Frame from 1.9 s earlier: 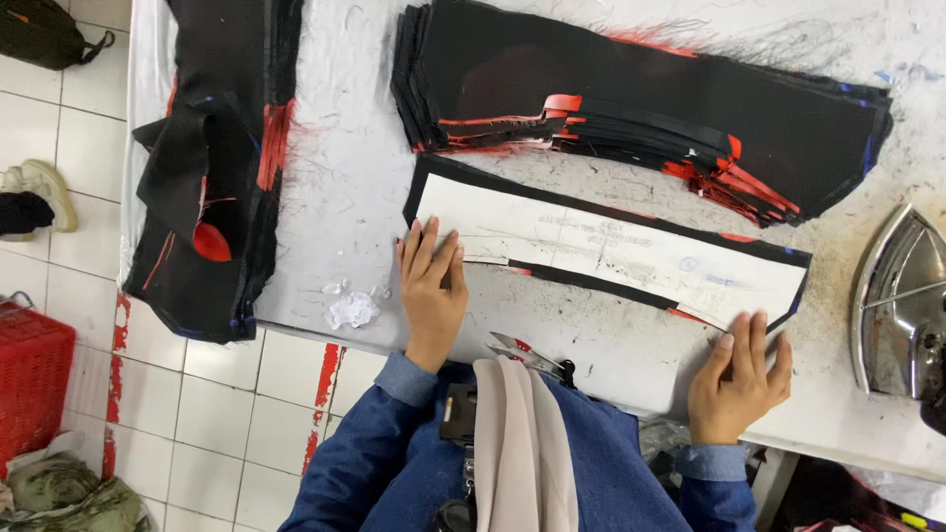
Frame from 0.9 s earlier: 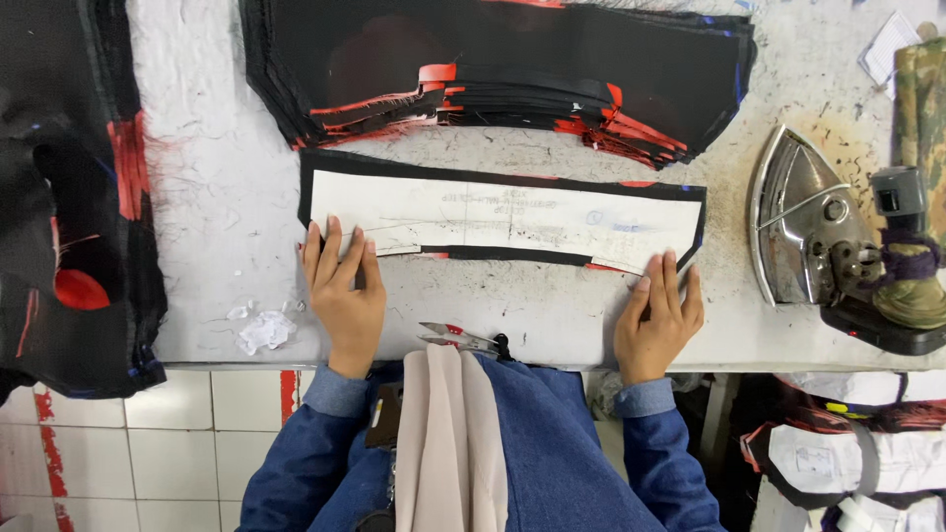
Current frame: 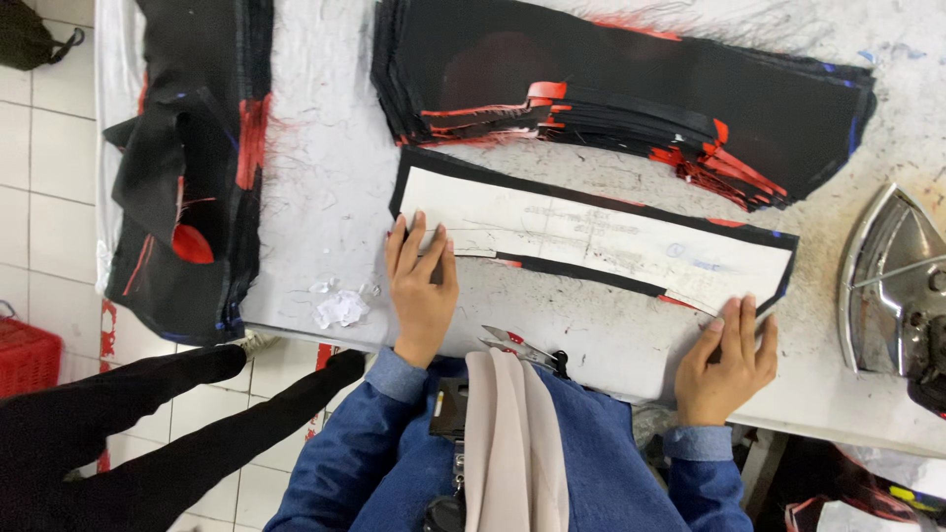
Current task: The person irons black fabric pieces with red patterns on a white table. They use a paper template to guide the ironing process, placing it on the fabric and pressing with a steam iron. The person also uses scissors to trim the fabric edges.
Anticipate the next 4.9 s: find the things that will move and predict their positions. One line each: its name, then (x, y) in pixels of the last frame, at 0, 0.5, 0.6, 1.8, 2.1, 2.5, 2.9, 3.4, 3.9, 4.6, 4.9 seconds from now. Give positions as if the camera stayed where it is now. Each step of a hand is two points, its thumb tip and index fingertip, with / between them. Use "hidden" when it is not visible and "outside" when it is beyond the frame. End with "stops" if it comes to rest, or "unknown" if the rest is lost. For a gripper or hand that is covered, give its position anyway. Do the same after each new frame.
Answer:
white paper collar template: (591, 238) (596, 238) (596, 238) (597, 240) (601, 237) (610, 221) stops
thread snips with black cord: (522, 347) (522, 347) (522, 347) (522, 347) (522, 347) (522, 347) (534, 339) (658, 341) (654, 323) (658, 320) (642, 335)
left hand: (446, 243)/(447, 229) (412, 245)/(425, 221) (406, 241)/(421, 220) (442, 244)/(430, 224) (447, 245)/(434, 223) (446, 244)/(433, 221) (446, 247)/(441, 224) (666, 297)/(677, 282) (658, 295)/(680, 277) (658, 295)/(683, 276) (629, 268)/(652, 259)
right hand: (721, 324)/(737, 299) (724, 323)/(738, 300) (723, 323)/(738, 300) (724, 325)/(739, 310) (730, 324)/(740, 309) (679, 322)/(698, 307) (532, 344)/(542, 321) (677, 323)/(639, 337) (672, 308)/(641, 324) (675, 302)/(645, 325) (655, 321)/(622, 339)

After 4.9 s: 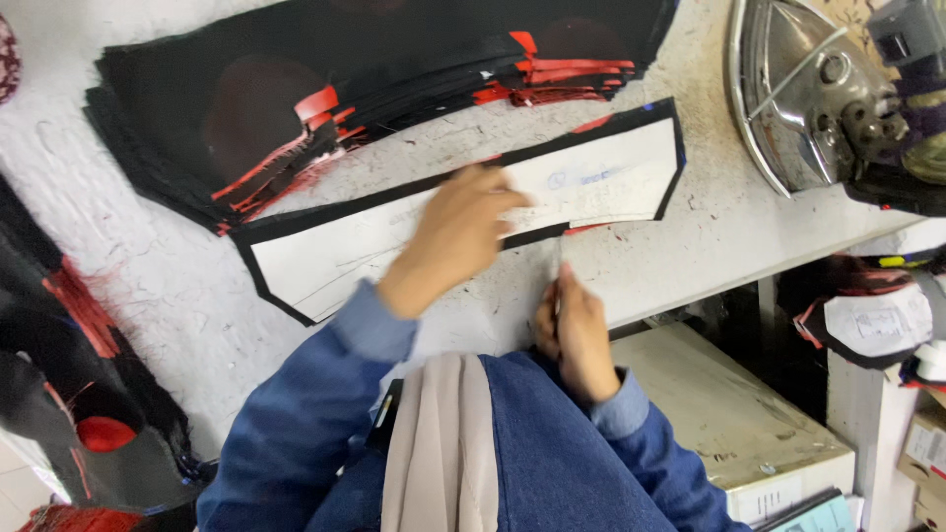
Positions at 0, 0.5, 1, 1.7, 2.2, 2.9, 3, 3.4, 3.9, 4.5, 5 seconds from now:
black fabric piece with red pattern: (440, 180) (440, 180) (440, 180) (440, 180) (440, 180) (529, 236) (540, 233) (538, 232) stops
thread snips with black cord: (559, 281) (418, 309) (393, 303) (395, 302) (400, 303) hidden hidden hidden hidden hidden hidden
metal steam iron: (828, 100) (828, 100) (828, 100) (828, 100) (828, 100) (828, 100) (828, 100) (828, 100) (828, 100) (830, 96) (661, 244)
left hand: (508, 231)/(525, 209) (376, 281)/(362, 243) (376, 281)/(360, 243) (375, 280)/(360, 242) (375, 279)/(361, 242) (498, 258)/(506, 240) (523, 258)/(519, 232) (540, 246)/(524, 224) (525, 226)/(510, 222) (528, 237)/(511, 224) (527, 237)/(510, 222)
right hand: (561, 264)/(540, 298) (412, 302)/(412, 344) (391, 294)/(386, 333) (392, 285)/(389, 327) (396, 287)/(394, 328) (562, 271)/(552, 247) (582, 247)/(569, 229) (576, 234)/(571, 216) (561, 223)/(570, 206) outside/(888, 62) (651, 317)/(653, 265)

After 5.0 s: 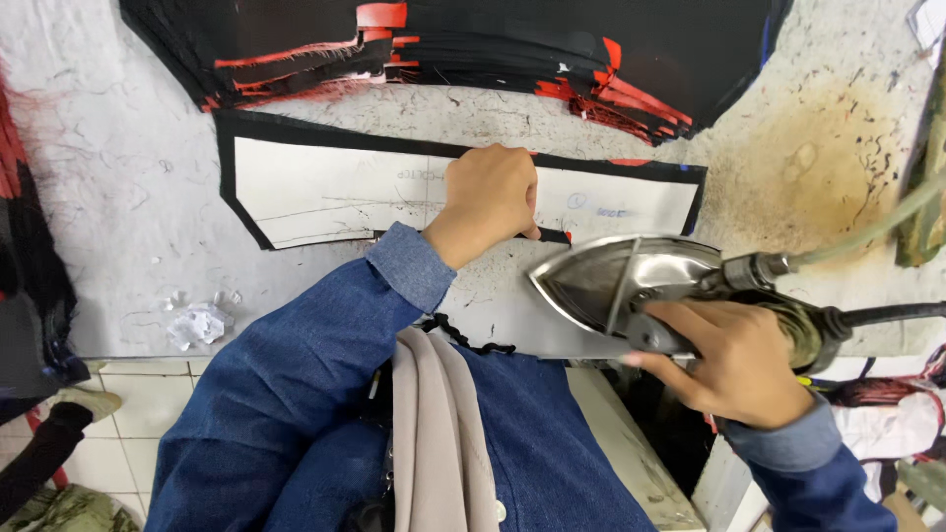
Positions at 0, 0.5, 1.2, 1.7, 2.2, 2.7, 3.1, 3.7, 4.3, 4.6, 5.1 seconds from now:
black fabric piece with red pattern: (547, 235) (497, 233) (515, 232) (443, 232) (461, 229) (409, 233) (434, 231) (388, 158) (409, 232) (405, 160) (405, 160)
metal steam iron: (650, 296) (619, 276) (628, 288) (567, 268) (582, 259) (524, 266) (554, 236) (453, 271) (519, 245) (422, 286) (370, 270)
left hand: (531, 241)/(523, 219) (492, 246)/(494, 193) (498, 232)/(487, 188) (457, 245)/(437, 192) (449, 227)/(433, 190) (419, 260)/(394, 214) (403, 231)/(375, 202) (355, 241)/(354, 201) (376, 226)/(354, 189) (362, 216)/(347, 189) (295, 245)/(258, 225)
right hand: (630, 361)/(648, 312) (593, 299)/(633, 280) (603, 353)/(630, 306) (536, 283)/(593, 271) (575, 289)/(612, 270) (499, 281)/(554, 265) (568, 218)/(615, 220) (439, 279)/(500, 273) (528, 254)/(577, 233) (428, 309)/(475, 282) (370, 264)/(433, 243)

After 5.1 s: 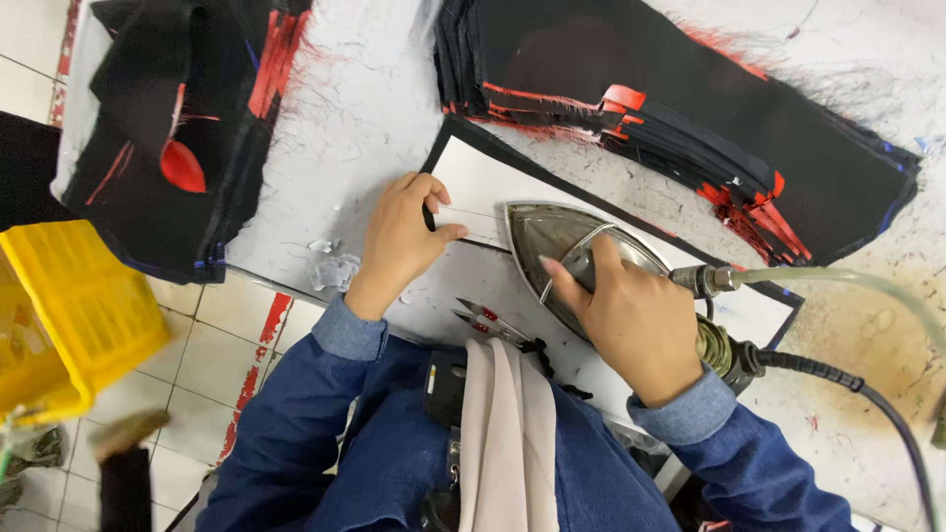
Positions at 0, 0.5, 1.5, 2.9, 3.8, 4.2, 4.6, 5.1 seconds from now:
white paper collar template: (554, 197) (554, 197) (642, 250) (565, 334) stops
black fabric piece with red pattern: (599, 202) (599, 202) (599, 202) (676, 261) (707, 84) stops
metal steam iron: (588, 273) (741, 341) (937, 400) stops
black fabric piece with red pattern: (160, 89) (160, 89) (160, 89) (160, 89) (160, 89) (157, 73) (163, 53) (414, 237)
left hand: (463, 233)/(444, 207) (554, 262)/(534, 230) (444, 231)/(443, 190) (523, 120)/(493, 126) (178, 114)/(174, 84) (150, 129)/(155, 123) (173, 102)/(154, 94) (529, 353)/(539, 359)
right hand: (549, 270)/(605, 272) (738, 341)/(773, 356) (664, 261)/(703, 247) (925, 334)/(896, 304) (784, 281)/(824, 261) (790, 278)/(824, 265) (770, 303)/(810, 284) (539, 357)/(616, 262)

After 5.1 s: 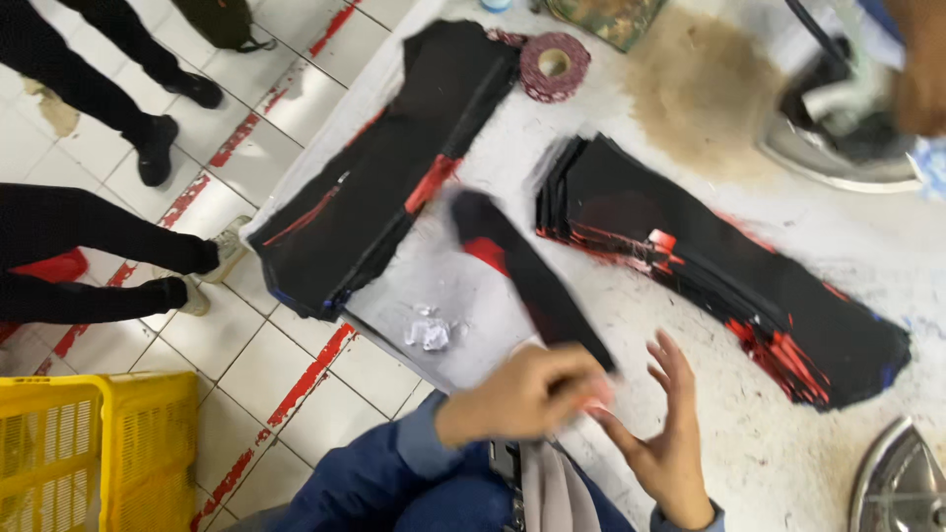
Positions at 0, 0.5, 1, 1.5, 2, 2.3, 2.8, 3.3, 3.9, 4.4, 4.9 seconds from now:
black fabric piece with red pattern: (532, 288) (593, 425) (599, 463) (593, 439) (594, 458) (600, 468) (598, 468) (602, 463) (627, 441) (594, 439) (635, 402)
small white sticker label: hidden hidden (629, 440) (663, 442) (630, 448) (635, 458) hidden hidden hidden (757, 463) (711, 504)
left hand: (601, 383)/(603, 399) (541, 346)/(526, 352) (631, 457)/(618, 457) (630, 451)/(635, 443) (622, 455)/(628, 457) (624, 465)/(629, 466) (620, 458)/(628, 463) (624, 448)/(634, 456) (651, 456)/(655, 453) (655, 442)/(652, 442) (718, 476)/(667, 490)
right hand: (595, 414)/(662, 341) (676, 447)/(676, 441) (631, 460)/(632, 443) (669, 469)/(665, 453) (635, 466)/(630, 462) (638, 478)/(635, 460) (643, 465)/(637, 462) (640, 457)/(642, 449) (665, 447)/(659, 455) (778, 469)/(774, 471) (711, 506)/(770, 485)

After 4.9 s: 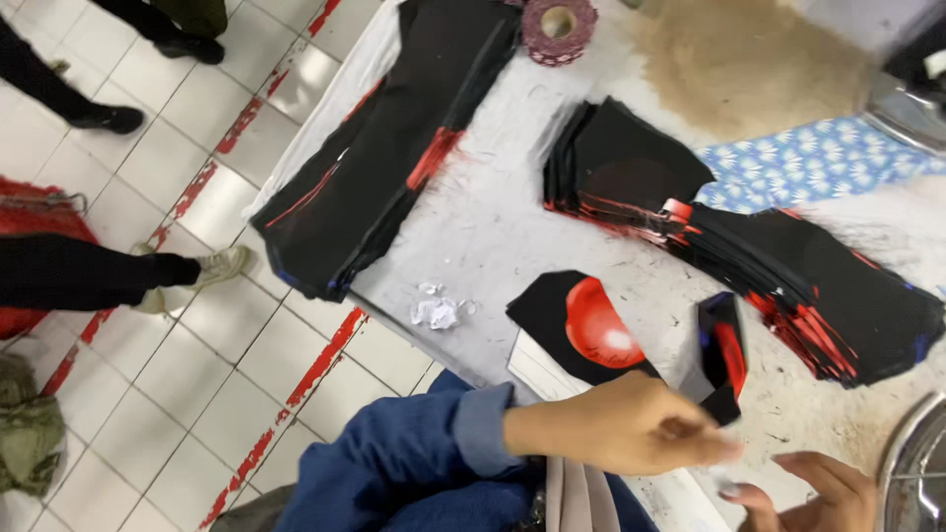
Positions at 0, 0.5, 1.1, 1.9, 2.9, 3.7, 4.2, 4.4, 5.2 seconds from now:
white paper collar template: (554, 381) (554, 381) (554, 381) (554, 381) (554, 381) (554, 381) (554, 381) (599, 449) (579, 366)
black fabric piece with red pattern: (643, 362) (643, 362) (643, 362) (645, 371) (710, 371) (692, 352) (682, 346) stops
small white sticker label: (726, 482) (443, 316) hidden hidden hidden hidden hidden hidden hidden
left hand: (735, 452)/(680, 467) (431, 321)/(444, 328) (537, 285)/(523, 261) (485, 315)/(509, 327) (571, 259)/(581, 252) (545, 246)/(553, 233) (557, 307)/(534, 297) (562, 366)/(533, 318) (524, 275)/(500, 270)
right hand: (726, 484)/(790, 462) (611, 436)/(637, 404) (784, 379)/(787, 384) (824, 493)/(845, 503) (860, 465)/(853, 492) (845, 443)/(837, 465) (778, 511)/(788, 516) outside/(738, 530) (706, 502)/(741, 495)

